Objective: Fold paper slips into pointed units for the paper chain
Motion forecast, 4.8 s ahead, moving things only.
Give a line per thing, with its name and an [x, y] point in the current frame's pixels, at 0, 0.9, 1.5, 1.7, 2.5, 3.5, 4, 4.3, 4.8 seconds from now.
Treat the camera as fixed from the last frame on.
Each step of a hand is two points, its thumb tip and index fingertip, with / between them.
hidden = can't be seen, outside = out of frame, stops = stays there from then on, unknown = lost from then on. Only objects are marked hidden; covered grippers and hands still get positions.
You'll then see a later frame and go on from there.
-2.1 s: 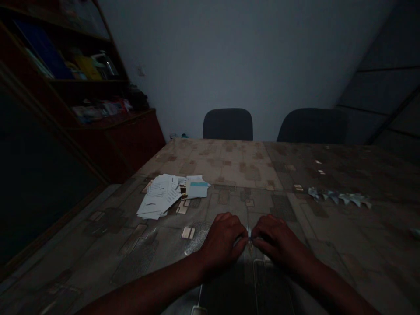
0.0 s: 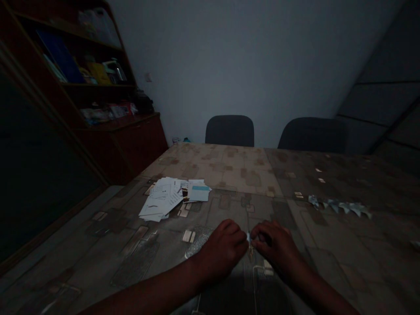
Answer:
left hand: [249, 251]/[245, 250] [245, 252]/[248, 250] [247, 256]/[252, 249] [247, 255]/[250, 250] [244, 243]/[247, 243] [244, 237]/[240, 239] [248, 235]/[243, 235] [246, 232]/[240, 232] [248, 232]/[238, 229]
right hand: [256, 241]/[253, 241] [253, 242]/[249, 243] [254, 242]/[247, 239] [253, 239]/[248, 237] [251, 241]/[251, 243] [251, 234]/[253, 243] [253, 230]/[257, 241] [258, 231]/[255, 233] [254, 243]/[249, 243]

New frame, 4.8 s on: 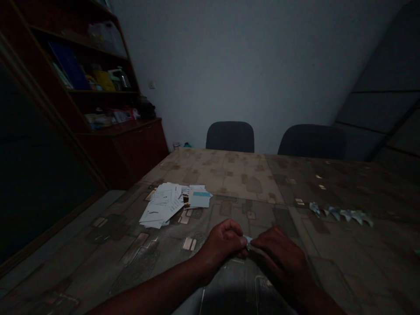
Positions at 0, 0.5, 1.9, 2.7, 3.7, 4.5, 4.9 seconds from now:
left hand: [250, 240]/[240, 236] [245, 245]/[240, 242] [243, 252]/[240, 250] [239, 251]/[239, 250] [239, 244]/[239, 249] [241, 240]/[236, 246] [243, 247]/[237, 253]
right hand: [256, 252]/[251, 251] [255, 253]/[248, 252] [246, 249]/[248, 252] [252, 241]/[255, 250] [249, 243]/[251, 247] [255, 236]/[256, 246] [249, 247]/[250, 251]

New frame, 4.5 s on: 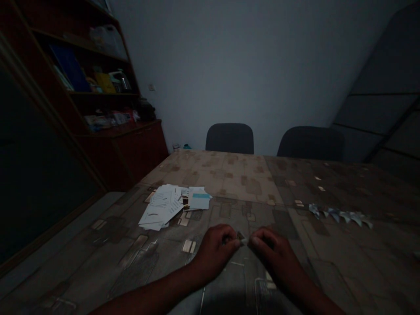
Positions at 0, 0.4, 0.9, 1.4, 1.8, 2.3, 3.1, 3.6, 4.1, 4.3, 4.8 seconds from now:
small folded paper slip: [243, 240] [244, 243] [247, 244] [245, 244] [245, 242] [246, 242] [245, 241] [248, 242] [248, 249] stops
left hand: [241, 242]/[235, 249] [242, 249]/[237, 256] [242, 249]/[240, 255] [242, 247]/[239, 254] [240, 249]/[240, 250] [243, 251]/[244, 252] [243, 247]/[242, 250] [241, 241]/[243, 244] [245, 247]/[246, 241] [245, 248]/[247, 242] [244, 248]/[246, 246]
right hand: [254, 238]/[256, 248] [249, 249]/[250, 253] [250, 246]/[253, 255] [248, 246]/[251, 256] [251, 243]/[253, 254] [251, 244]/[253, 255] [249, 245]/[252, 255] [254, 244]/[252, 249] [252, 251]/[248, 258] stops

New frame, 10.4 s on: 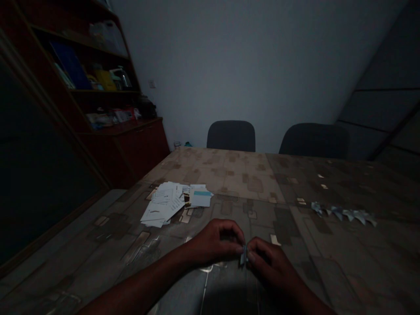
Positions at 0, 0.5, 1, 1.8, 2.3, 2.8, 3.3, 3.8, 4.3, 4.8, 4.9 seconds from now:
small folded paper slip: [243, 255] [243, 257] [242, 258] [247, 244] [250, 242] [250, 242] [246, 247] [246, 250] [246, 248] [247, 244] [249, 241]
left hand: [247, 252]/[242, 248] [246, 248]/[246, 252] [245, 250]/[242, 249] [244, 243]/[240, 238] [246, 252]/[246, 248] [245, 245]/[247, 246] [245, 241]/[249, 243] [242, 242]/[243, 247] [240, 243]/[243, 249] [241, 243]/[243, 240] [244, 248]/[244, 236]
right hand: [248, 252]/[251, 264] [247, 251]/[251, 263] [246, 253]/[249, 265] [252, 243]/[252, 255] [255, 244]/[254, 252] [255, 245]/[255, 254] [252, 248]/[251, 257] [250, 248]/[251, 258] [250, 248]/[250, 259] [253, 244]/[252, 254] [255, 242]/[253, 251]

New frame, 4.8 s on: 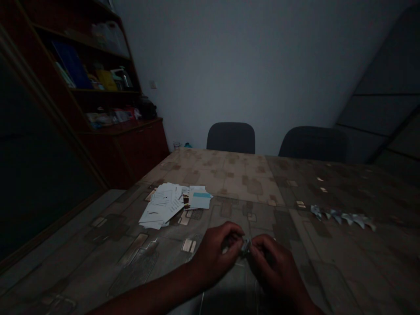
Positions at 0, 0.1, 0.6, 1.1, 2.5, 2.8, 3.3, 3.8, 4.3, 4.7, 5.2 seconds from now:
left hand: [241, 246]/[243, 243] [244, 251]/[244, 239] [245, 251]/[244, 246] [245, 248]/[245, 246] [248, 256]/[243, 243] [246, 254]/[242, 245] [248, 252]/[244, 244] [247, 250]/[244, 249] [249, 250]/[243, 248] [242, 244]/[247, 247] [245, 246]/[248, 247]
right hand: [252, 248]/[252, 258] [254, 245]/[253, 255] [255, 248]/[253, 247] [252, 246]/[252, 242] [252, 245]/[253, 246] [251, 248]/[251, 244] [252, 248]/[251, 249] [250, 250]/[250, 253] [252, 250]/[250, 258] [253, 240]/[253, 266] [248, 248]/[247, 253]

